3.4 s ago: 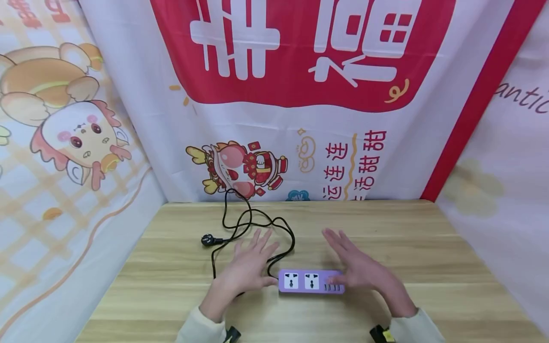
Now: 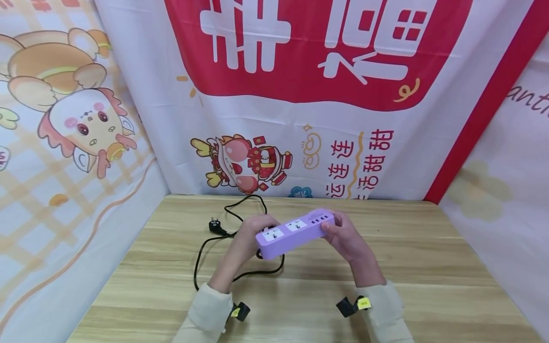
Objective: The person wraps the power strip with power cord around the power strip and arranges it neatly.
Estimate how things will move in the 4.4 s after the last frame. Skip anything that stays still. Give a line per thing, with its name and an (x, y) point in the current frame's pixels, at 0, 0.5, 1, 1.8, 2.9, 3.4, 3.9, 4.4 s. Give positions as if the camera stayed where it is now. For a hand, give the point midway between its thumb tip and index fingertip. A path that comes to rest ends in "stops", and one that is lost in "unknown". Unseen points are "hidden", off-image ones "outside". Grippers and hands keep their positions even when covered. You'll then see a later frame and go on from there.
purple power strip with black cord: (295, 234) (297, 241) (298, 224) (302, 207) (308, 201) (303, 211) (298, 227) (297, 236)
left hand: (276, 229) (271, 230) (269, 217) (275, 217) (278, 226) (271, 226) (263, 225) (265, 226)
right hand: (311, 219) (307, 231) (308, 221) (317, 207) (327, 201) (323, 205) (314, 218) (311, 228)

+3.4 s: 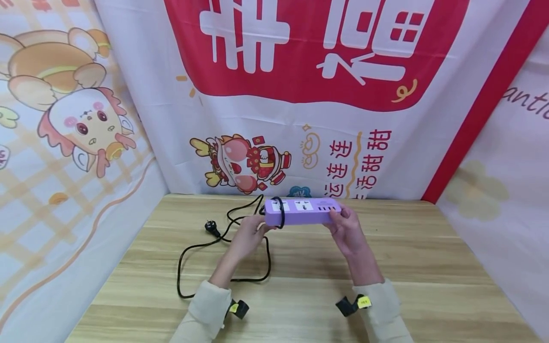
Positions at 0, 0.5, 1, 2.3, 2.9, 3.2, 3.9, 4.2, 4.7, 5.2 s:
purple power strip with black cord: (302, 211) (297, 226) (296, 236) (291, 225) (301, 211) (304, 206) (316, 197) (322, 194) (309, 198) (301, 209)
left hand: (270, 225) (262, 224) (264, 225) (261, 214) (269, 214) (272, 216) (283, 226) (284, 230) (283, 231) (272, 231)
right hand: (322, 204) (312, 217) (309, 227) (299, 222) (307, 212) (313, 207) (330, 198) (337, 196) (329, 196) (322, 202)

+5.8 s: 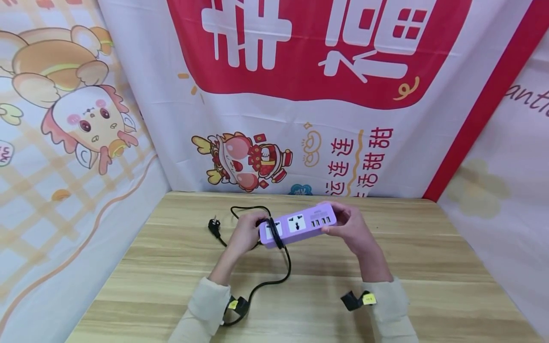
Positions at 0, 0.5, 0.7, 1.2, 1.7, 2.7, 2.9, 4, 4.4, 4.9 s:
purple power strip with black cord: (298, 225) (294, 233) (294, 232) (295, 227) (298, 217) (301, 211) (304, 208) (310, 196) (304, 200) (297, 209)
left hand: (265, 224) (268, 222) (267, 220) (268, 216) (266, 209) (272, 211) (273, 210) (291, 232) (287, 232) (285, 228)
right hand: (314, 216) (305, 226) (303, 226) (302, 222) (305, 215) (306, 209) (311, 207) (331, 194) (325, 196) (318, 200)

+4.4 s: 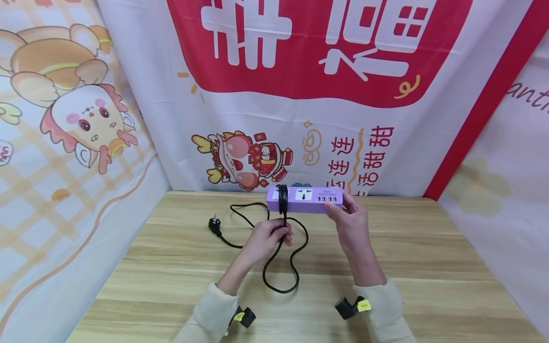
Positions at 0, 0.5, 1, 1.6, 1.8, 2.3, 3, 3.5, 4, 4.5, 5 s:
purple power strip with black cord: (305, 199) (297, 208) (295, 223) (300, 242) (300, 244) (299, 237) (303, 221) (307, 213) (310, 205) (308, 202) (303, 202)
left hand: (287, 231) (285, 227) (280, 230) (283, 235) (281, 233) (279, 225) (274, 219) (281, 221) (286, 222) (291, 226) (293, 230)
right hand: (325, 196) (318, 200) (314, 210) (313, 227) (312, 231) (306, 227) (309, 218) (314, 212) (319, 202) (325, 196) (324, 196)

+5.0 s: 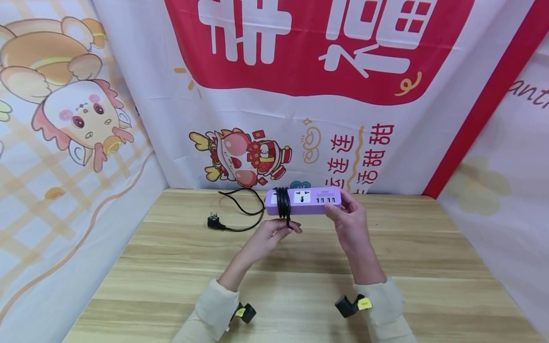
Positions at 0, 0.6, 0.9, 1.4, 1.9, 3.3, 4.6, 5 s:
purple power strip with black cord: (303, 201) (294, 209) (293, 218) (293, 234) (295, 239) (300, 209) (301, 198) (293, 202)
left hand: (292, 230) (282, 220) (270, 225) (274, 225) (275, 227) (275, 217) (290, 224) (285, 224)
right hand: (324, 195) (314, 201) (313, 206) (308, 219) (304, 228) (306, 210) (320, 197) (313, 199)

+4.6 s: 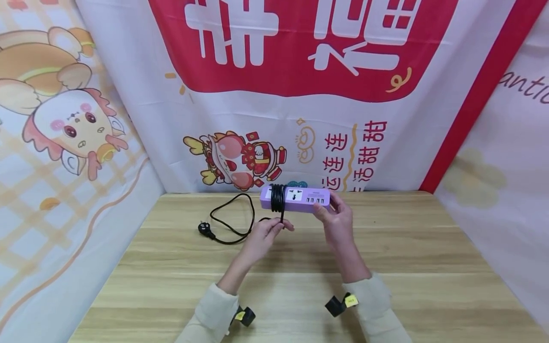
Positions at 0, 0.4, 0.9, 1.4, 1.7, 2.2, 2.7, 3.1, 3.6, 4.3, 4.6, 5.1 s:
purple power strip with black cord: (295, 198) (287, 203) (285, 208) (285, 212) (283, 216) (281, 232) (283, 244) (285, 239) (289, 226) (295, 209) (298, 204) (305, 197)
left hand: (285, 225) (280, 225) (274, 228) (259, 220) (256, 225) (264, 227) (266, 230) (268, 227) (267, 218) (269, 215) (272, 218) (278, 229)
right hand: (313, 196) (307, 199) (305, 201) (305, 203) (303, 207) (297, 217) (293, 229) (293, 227) (295, 217) (300, 208) (306, 203) (315, 198)

